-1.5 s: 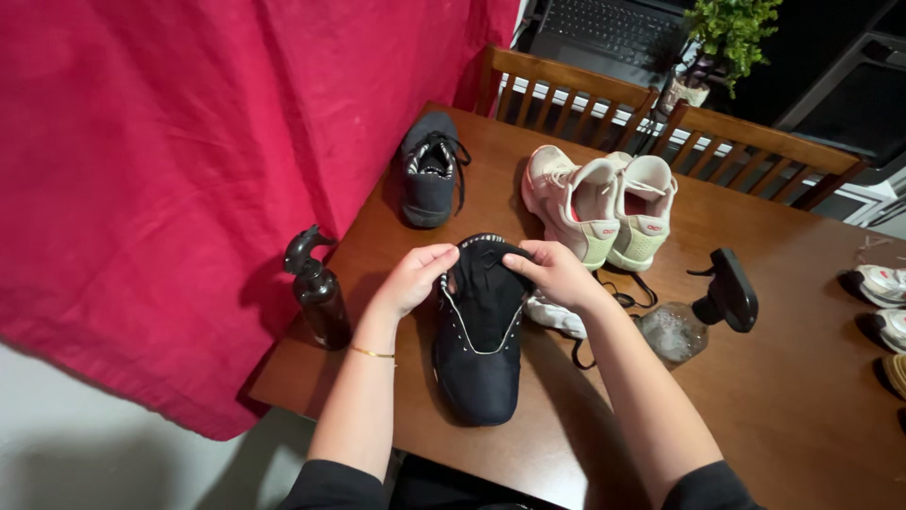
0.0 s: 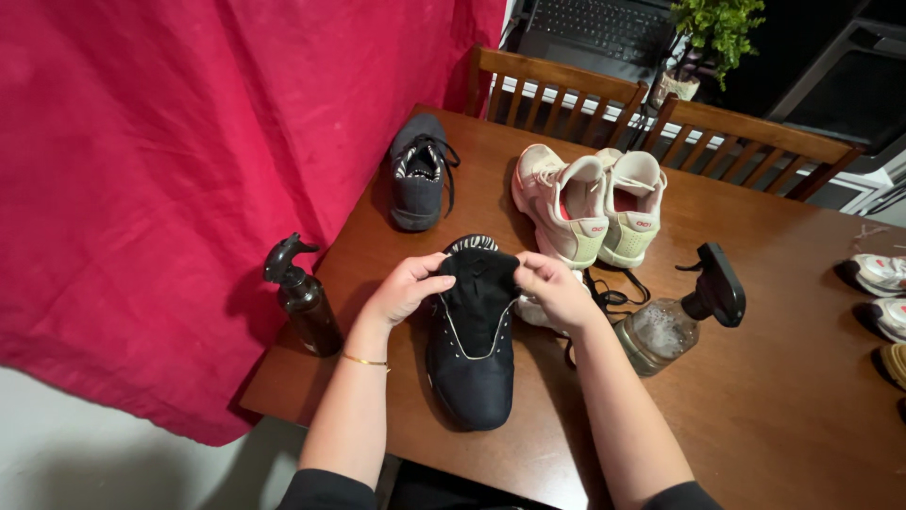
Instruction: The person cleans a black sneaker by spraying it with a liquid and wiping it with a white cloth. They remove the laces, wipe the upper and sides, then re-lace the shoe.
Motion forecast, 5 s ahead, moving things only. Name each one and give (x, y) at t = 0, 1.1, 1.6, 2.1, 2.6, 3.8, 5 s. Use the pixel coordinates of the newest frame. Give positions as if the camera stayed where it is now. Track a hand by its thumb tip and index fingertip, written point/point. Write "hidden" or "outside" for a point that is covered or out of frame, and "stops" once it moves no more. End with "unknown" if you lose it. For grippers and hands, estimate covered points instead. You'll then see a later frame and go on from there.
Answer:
left hand: (454, 281)/(467, 272) (449, 267)/(470, 262) (442, 265)/(455, 259) (448, 267)/(464, 270) (464, 290)/(465, 287) (457, 269)/(460, 255) (446, 255)/(450, 254)
right hand: (514, 271)/(508, 277) (520, 268)/(511, 267) (520, 269)/(513, 269) (517, 268)/(512, 268) (521, 266)/(515, 268) (512, 283)/(507, 275) (509, 288)/(511, 265)

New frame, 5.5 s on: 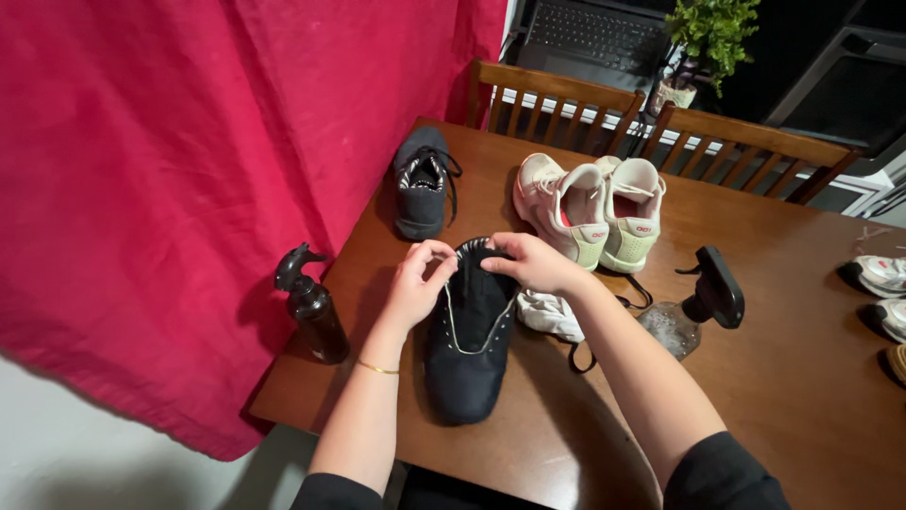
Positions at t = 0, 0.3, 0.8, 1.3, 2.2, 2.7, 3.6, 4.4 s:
black unlaced sneaker with white swoosh: (471, 333) (482, 340) (479, 337) (482, 336) (490, 337) stops
left hand: (453, 263)/(450, 257) (458, 275)/(463, 261) (465, 273)/(461, 275) (467, 272)/(461, 273) (471, 276)/(469, 269) (471, 271)/(461, 264) (466, 265)/(461, 257) (488, 288)/(494, 273)
right hand: (481, 266)/(481, 259) (478, 272)/(474, 270) (509, 275)/(505, 263) (511, 278)/(506, 276) (525, 263)/(513, 254) (522, 272)/(521, 280) (522, 272)/(522, 281) (526, 286)/(507, 260)

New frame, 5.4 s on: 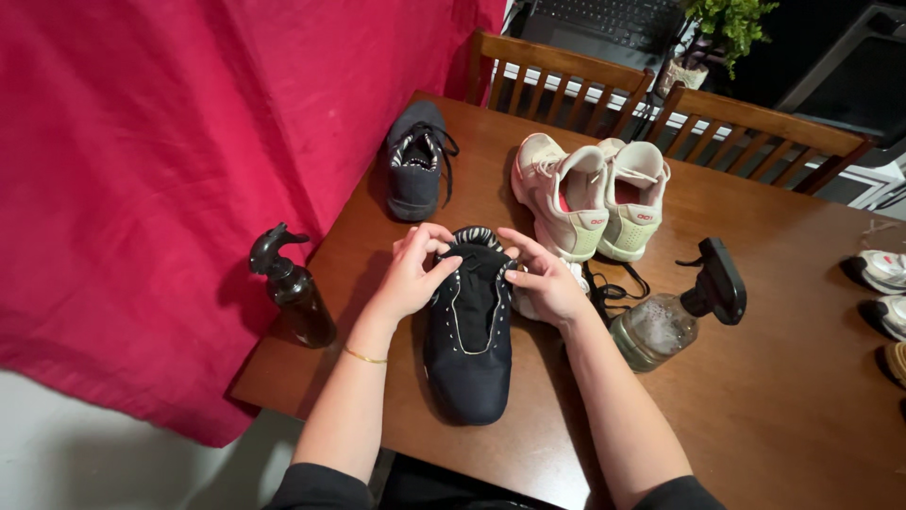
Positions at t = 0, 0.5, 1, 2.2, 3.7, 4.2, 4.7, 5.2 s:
black unlaced sneaker with white swoosh: (470, 329) (469, 328) (451, 289) (477, 256) (462, 251) (458, 255) (483, 275) (454, 296)
white cloth: (532, 300) (532, 300) (532, 300) (556, 292) (562, 253) (536, 316) (623, 268) (536, 355)
left hand: (457, 261)/(448, 241) (454, 262)/(452, 244) (410, 230)/(408, 221) (441, 301)/(421, 225) (431, 277)/(410, 227) (422, 273)/(404, 224) (430, 261)/(416, 221) (467, 292)/(471, 273)
right hand: (508, 276)/(498, 233) (502, 279)/(501, 238) (502, 265)/(527, 247) (550, 322)/(554, 281) (556, 259)/(561, 227) (542, 312)/(532, 277) (621, 262)/(639, 224) (519, 350)/(519, 315)

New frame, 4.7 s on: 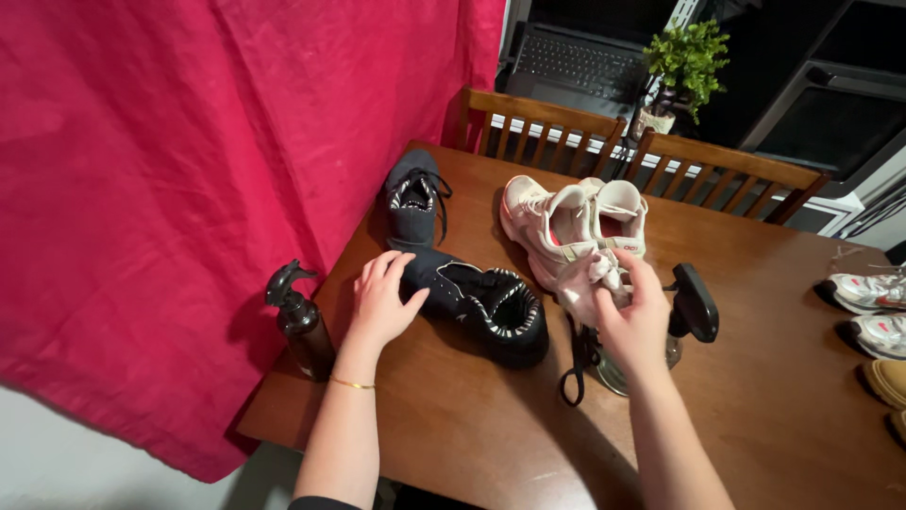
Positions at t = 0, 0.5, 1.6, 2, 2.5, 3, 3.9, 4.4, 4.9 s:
black unlaced sneaker with white swoosh: (474, 305) (448, 323) (481, 347) (446, 352) (444, 338) (451, 358) (455, 344) (449, 345) (451, 360)
white cloth: (592, 283) (512, 360) (552, 354) (521, 316) (453, 353) (478, 347) (478, 413) (459, 392) (463, 348)
left hand: (425, 293)/(410, 256) (460, 319)/(463, 301) (455, 382)/(454, 386) (425, 358)/(444, 366) (418, 346)/(430, 346) (431, 349)/(445, 363) (427, 348)/(440, 354) (433, 352)/(453, 352) (438, 359)/(451, 347)
right hand: (599, 287)/(611, 252) (510, 375)/(509, 341) (545, 361)/(539, 335) (523, 315)/(521, 278) (456, 355)/(455, 344) (501, 354)/(489, 330) (479, 476)/(458, 454) (461, 413)/(447, 358) (491, 375)/(469, 336)

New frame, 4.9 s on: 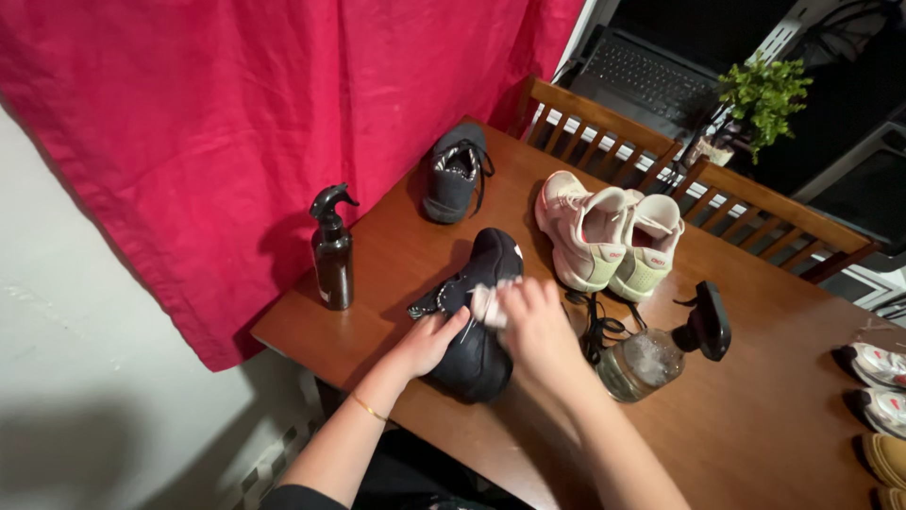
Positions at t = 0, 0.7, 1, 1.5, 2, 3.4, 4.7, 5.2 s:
black unlaced sneaker with white swoosh: (473, 317) (475, 319) (474, 321) (474, 314) (474, 318) (526, 306) (547, 307) (544, 307)
white cloth: (491, 302) (504, 233) (501, 268) (517, 321) (515, 282) (645, 315) (602, 261) (608, 249)
left hand: (462, 311)/(474, 308) (464, 309)/(470, 310) (464, 307)/(470, 314) (464, 309)/(471, 303) (464, 307)/(469, 308) (503, 339)/(519, 293) (442, 249)/(545, 249) (535, 309)/(543, 270)
right hand: (510, 336)/(498, 294) (513, 245)/(522, 210) (507, 311)/(494, 291) (558, 354)/(515, 316) (512, 318)/(500, 291) (660, 337)/(672, 303) (608, 326)/(624, 272) (611, 306)/(631, 259)

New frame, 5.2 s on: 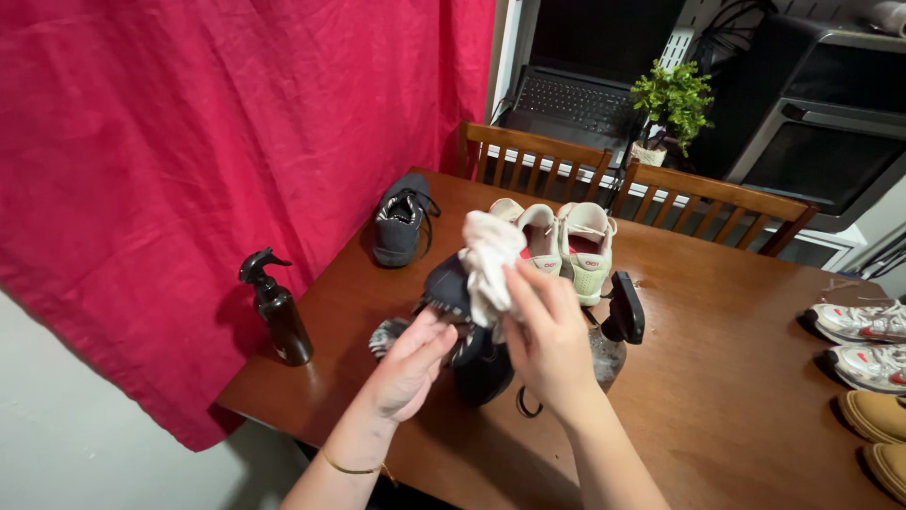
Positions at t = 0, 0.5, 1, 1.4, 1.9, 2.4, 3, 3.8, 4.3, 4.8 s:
black unlaced sneaker with white swoosh: (464, 329) (404, 323) (392, 314) (408, 327) (410, 318) (394, 326) (430, 342) (432, 338) (421, 339) (429, 339)
white cloth: (490, 265) (433, 294) (449, 324) (535, 352) (450, 324) (425, 315) (396, 308) (538, 362) (461, 322) (515, 351)
left hand: (451, 332)/(462, 295) (398, 317)/(418, 285) (351, 303)/(385, 284) (333, 298)/(381, 279) (362, 305)/(405, 287) (350, 321)/(394, 302) (346, 324)/(391, 303) (353, 324)/(391, 306) stops
right hand: (507, 315)/(505, 270) (458, 346)/(447, 298) (476, 370)/(469, 352) (550, 355)/(526, 318) (461, 328)/(462, 304) (421, 359)/(420, 310) (392, 341)/(370, 307) (543, 395)/(527, 365) (466, 354)/(441, 316) (515, 392)/(504, 350)

